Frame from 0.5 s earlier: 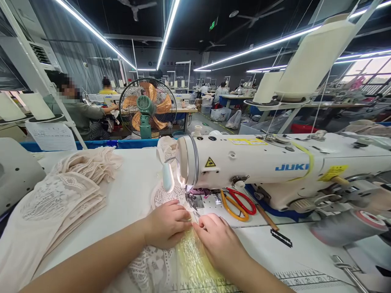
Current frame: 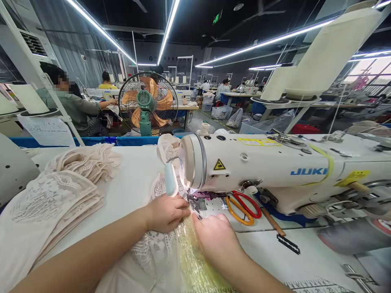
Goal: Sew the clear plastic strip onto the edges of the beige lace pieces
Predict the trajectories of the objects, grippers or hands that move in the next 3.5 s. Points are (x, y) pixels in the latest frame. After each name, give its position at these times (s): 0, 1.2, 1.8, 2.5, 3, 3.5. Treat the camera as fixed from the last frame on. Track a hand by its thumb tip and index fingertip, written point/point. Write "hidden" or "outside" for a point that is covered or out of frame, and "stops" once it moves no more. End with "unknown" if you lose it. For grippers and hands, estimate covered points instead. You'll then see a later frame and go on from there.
beige lace piece: (162, 240) (162, 244) (177, 246) (176, 241) (178, 238) (181, 233)
clear yellowish plastic strip: (192, 256) (197, 250) (184, 206) hidden hidden hidden
left hand: (182, 219)/(191, 216) (177, 221)/(176, 224) (173, 219)/(183, 213) (176, 213)/(184, 203) (177, 206)/(183, 200) (172, 275)/(178, 214)

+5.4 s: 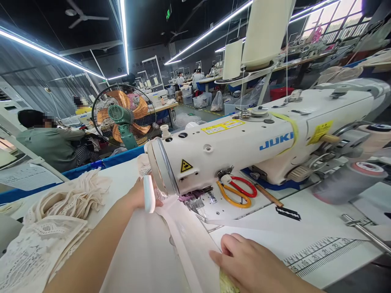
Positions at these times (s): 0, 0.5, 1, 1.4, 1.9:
beige lace piece: (180, 232) (179, 224) (175, 215) (168, 209) (154, 195)
clear yellowish plastic strip: (227, 283) outside (209, 288) (204, 274) (199, 263)
right hand: (236, 270)/(223, 268) (221, 274)/(208, 261) (215, 273)/(202, 255) (211, 248)/(197, 237) (205, 240)/(192, 227)

